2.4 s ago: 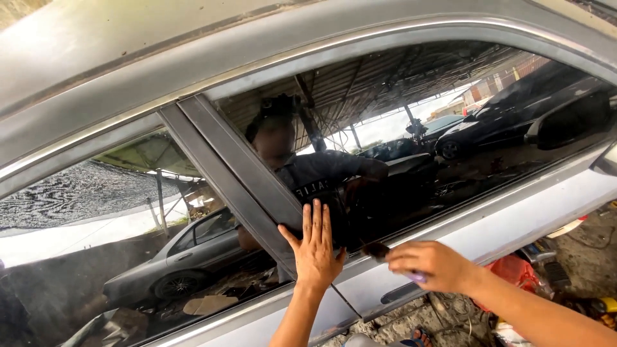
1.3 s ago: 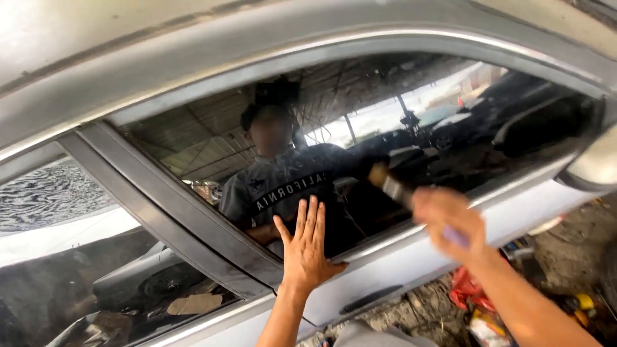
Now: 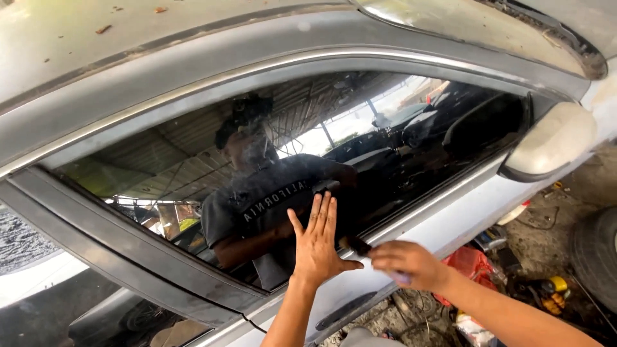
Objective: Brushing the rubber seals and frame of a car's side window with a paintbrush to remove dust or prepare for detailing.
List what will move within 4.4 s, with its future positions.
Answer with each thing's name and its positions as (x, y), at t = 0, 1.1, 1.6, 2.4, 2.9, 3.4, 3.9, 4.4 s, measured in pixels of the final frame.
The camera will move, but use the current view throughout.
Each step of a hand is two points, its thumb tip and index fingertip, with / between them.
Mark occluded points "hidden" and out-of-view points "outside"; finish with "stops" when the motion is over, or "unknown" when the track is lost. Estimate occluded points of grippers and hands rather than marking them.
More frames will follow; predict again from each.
paintbrush with purple-tipped wooden handle: (378, 260) (456, 184) (410, 237) (479, 199) (457, 191) (459, 183) (503, 133) (516, 116)
left hand: (362, 266)/(333, 200) (387, 267)/(374, 194) (398, 265)/(386, 190) (399, 251)/(398, 187) (415, 245)/(412, 185) (421, 201)/(416, 178) (396, 182)/(390, 153) (401, 180)/(393, 144)
right hand: (383, 261)/(370, 264) (458, 191)/(457, 186) (404, 241)/(408, 242) (476, 204)/(476, 201) (465, 198)/(464, 194) (472, 193)/(465, 192) (498, 142)/(496, 138) (508, 117)/(511, 112)

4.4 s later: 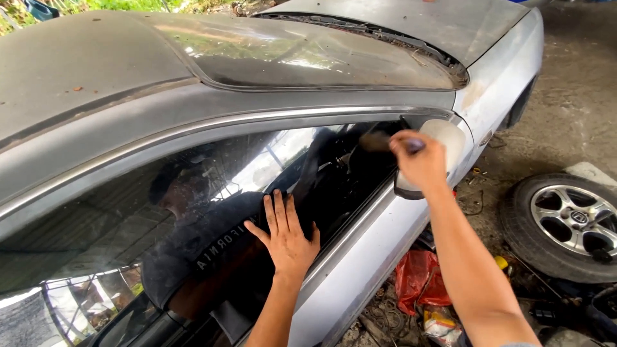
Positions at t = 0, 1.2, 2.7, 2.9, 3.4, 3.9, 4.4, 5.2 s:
paintbrush with purple-tipped wooden handle: (393, 144) (384, 143) (387, 159) (370, 175) (366, 195) (366, 202) (387, 179) (373, 222)
left hand: (310, 226)/(290, 195) (326, 234)/(316, 186) (328, 233)/(319, 185) (326, 233)/(317, 185) (327, 239)/(317, 186) (320, 238)/(318, 189) (312, 235)/(316, 196) (308, 238)/(303, 212)
right hand: (388, 145)/(387, 141) (381, 135)/(382, 138) (382, 166)/(388, 165) (367, 168)/(370, 163) (359, 187)/(362, 184) (361, 202)/(364, 196) (388, 188)/(385, 175) (374, 235)/(368, 227)

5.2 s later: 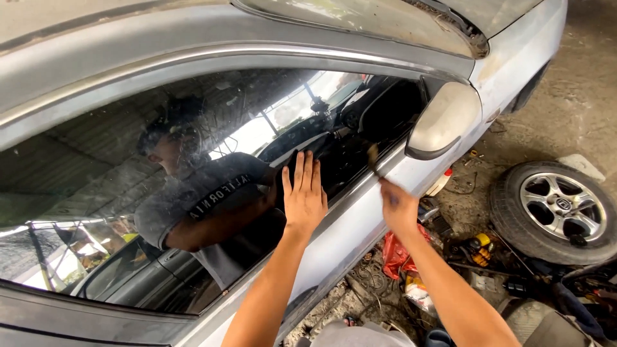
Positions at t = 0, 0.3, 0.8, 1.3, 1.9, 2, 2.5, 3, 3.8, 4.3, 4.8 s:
paintbrush with purple-tipped wooden handle: (382, 178) (388, 167) (388, 146) (395, 158) (332, 205) (352, 176) (321, 208) (300, 228) (239, 280) (207, 322) (172, 306)
left hand: (318, 187)/(318, 160) (309, 192)/(307, 166) (293, 205)/(293, 182) (290, 208)/(297, 191) (274, 248)/(278, 227) (269, 254)/(272, 234) (251, 278)/(247, 252) (246, 296)/(213, 273) (235, 319)/(201, 290) (220, 335)/(184, 306) (203, 336)/(147, 318)
right hand: (382, 191)/(377, 183) (393, 182)/(392, 171) (394, 165)/(393, 155) (401, 161)/(403, 157) (335, 196)/(336, 191) (353, 168)/(352, 168) (320, 203)/(322, 200) (301, 219)/(308, 218) (240, 272)/(247, 271) (204, 319)/(211, 317) (182, 323)/(178, 318)

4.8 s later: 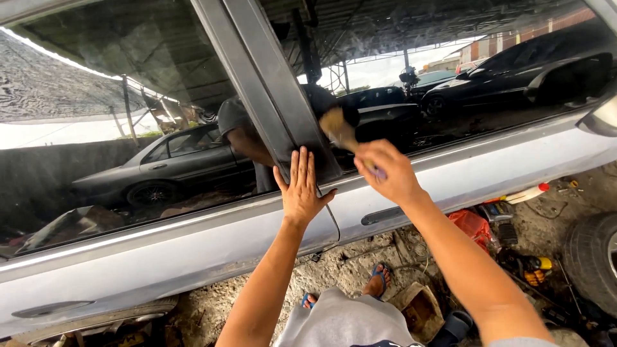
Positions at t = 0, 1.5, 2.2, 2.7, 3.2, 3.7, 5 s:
paintbrush with purple-tipped wooden handle: (354, 146) (324, 149) (322, 189) (332, 209) (374, 172) (366, 174) (413, 151)
left hand: (333, 192)/(311, 152) (319, 184)/(277, 148) (317, 209)/(291, 165) (317, 214)/(292, 171) (332, 199)/(312, 153) (345, 202)/(328, 157) (370, 192)/(362, 156)
right hand: (354, 163)/(355, 157) (322, 147)/(323, 153) (321, 198)/(322, 200) (327, 214)/(332, 217) (372, 174)/(375, 173) (360, 182)/(364, 177) (413, 154)/(414, 154)

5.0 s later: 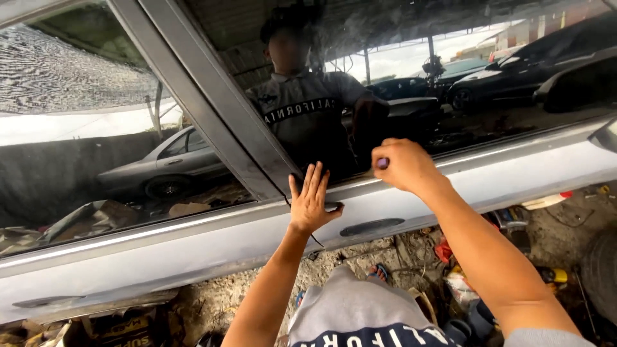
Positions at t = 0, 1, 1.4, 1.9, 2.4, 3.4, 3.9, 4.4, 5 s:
paintbrush with purple-tipped wooden handle: (376, 167) (423, 168) (461, 169) (494, 169) (540, 145) (496, 186) (400, 207) (361, 212) (301, 231)
left hand: (340, 206)/(328, 170) (373, 203)/(376, 179) (402, 196)/(407, 172) (428, 193)/(434, 166) (449, 191)/(456, 163) (431, 154)/(424, 162) (350, 159)/(343, 177) (324, 170)/(316, 191) (332, 171)/(317, 191)
right hand: (376, 170)/(378, 170) (418, 176)/(420, 167) (457, 177)/(459, 170) (487, 176)/(488, 171) (531, 152)/(536, 148) (493, 191)/(493, 191) (397, 209)/(397, 213) (354, 217)/(351, 217) (298, 234)/(299, 234)

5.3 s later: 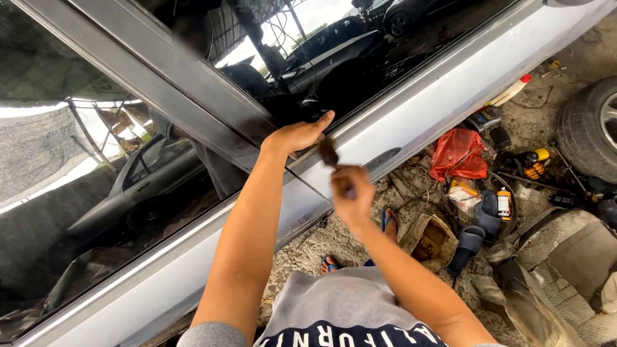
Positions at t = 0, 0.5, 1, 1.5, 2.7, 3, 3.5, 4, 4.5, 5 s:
paintbrush with purple-tipped wooden handle: (337, 169) (314, 183) (301, 192) (324, 173) (319, 186) (327, 184) (332, 180) (326, 186) (331, 179) (345, 166)
left hand: (333, 106)/(317, 135) (344, 118)/(319, 142) (316, 107)/(312, 134) (308, 110)/(317, 134) (307, 113)/(318, 133) (310, 111)/(317, 136) (310, 108)/(318, 135) (313, 108)/(318, 135) stops
right hand: (334, 177)/(333, 181) (312, 193)/(313, 193) (300, 198)/(303, 199) (324, 179)/(325, 177) (314, 199)/(317, 196) (318, 185)/(317, 178) (320, 176)/(322, 171) (313, 187)/(315, 181) (319, 179)/(321, 173) (331, 163)/(336, 161)

